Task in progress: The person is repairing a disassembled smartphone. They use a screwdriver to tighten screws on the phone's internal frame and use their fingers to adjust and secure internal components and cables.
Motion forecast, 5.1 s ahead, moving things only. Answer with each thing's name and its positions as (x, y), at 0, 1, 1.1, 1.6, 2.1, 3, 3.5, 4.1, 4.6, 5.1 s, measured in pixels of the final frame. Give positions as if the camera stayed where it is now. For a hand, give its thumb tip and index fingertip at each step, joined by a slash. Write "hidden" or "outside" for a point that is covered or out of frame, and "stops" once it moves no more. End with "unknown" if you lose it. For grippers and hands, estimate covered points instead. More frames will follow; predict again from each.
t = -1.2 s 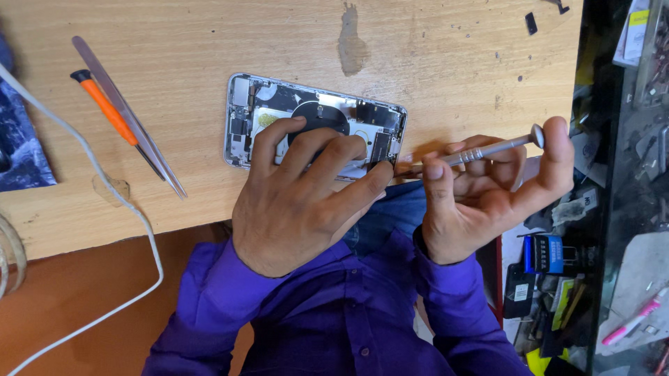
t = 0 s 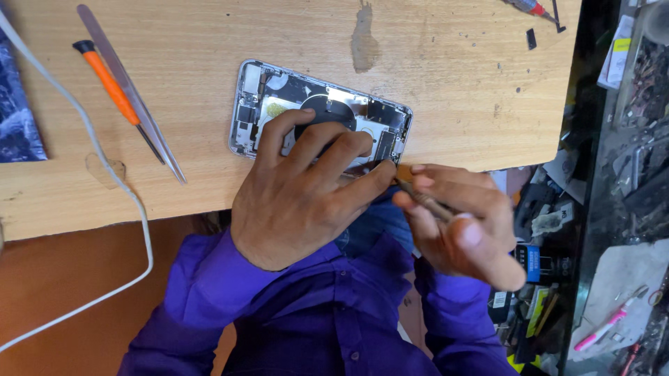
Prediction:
silver precision screwdriver: (437, 208) (439, 216) (438, 202) (591, 139) (613, 8) (481, 152) (481, 161) (483, 147) (465, 155) (449, 159)
left hand: (372, 183)/(386, 165) (378, 185)/(386, 164) (378, 184)/(386, 164) (387, 192)/(401, 166) (395, 198)/(399, 165) (382, 179)/(385, 160) (383, 173)/(378, 163) (372, 175)/(368, 156) stops
right hand: (399, 186)/(466, 206) (396, 206)/(452, 215) (392, 195)/(459, 208) (504, 121)/outside (546, 48)/outside (438, 158)/(589, 152) (432, 163)/(584, 168) (436, 146)/(577, 166) (430, 151)/(568, 168) (412, 158)/(520, 160)

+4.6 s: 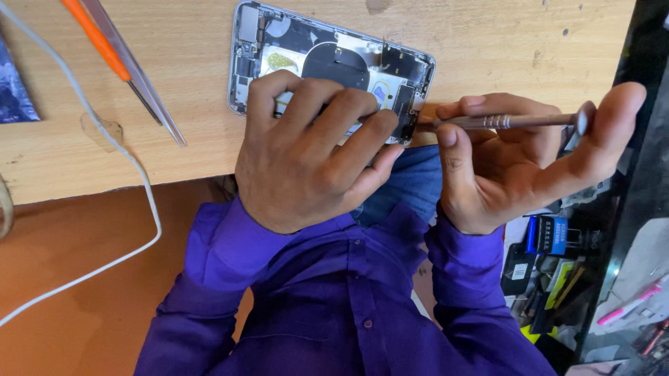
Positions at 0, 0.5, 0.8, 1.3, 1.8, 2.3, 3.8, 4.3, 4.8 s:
silver precision screwdriver: (502, 122) (483, 126) (468, 136) (465, 129) (463, 123) hidden outside outside outside
left hand: (387, 145)/(380, 121) (385, 148)/(379, 123) (384, 150)/(385, 122) (388, 150)/(382, 121) (402, 157)/(395, 123) (396, 162)/(397, 131) (393, 143)/(387, 111) stops
right hand: (457, 118)/(640, 135) (437, 127)/(580, 124) (424, 127)/(536, 136) (425, 127)/(526, 116) (438, 135)/(516, 89) (413, 160)/(491, 140) outside outside outside

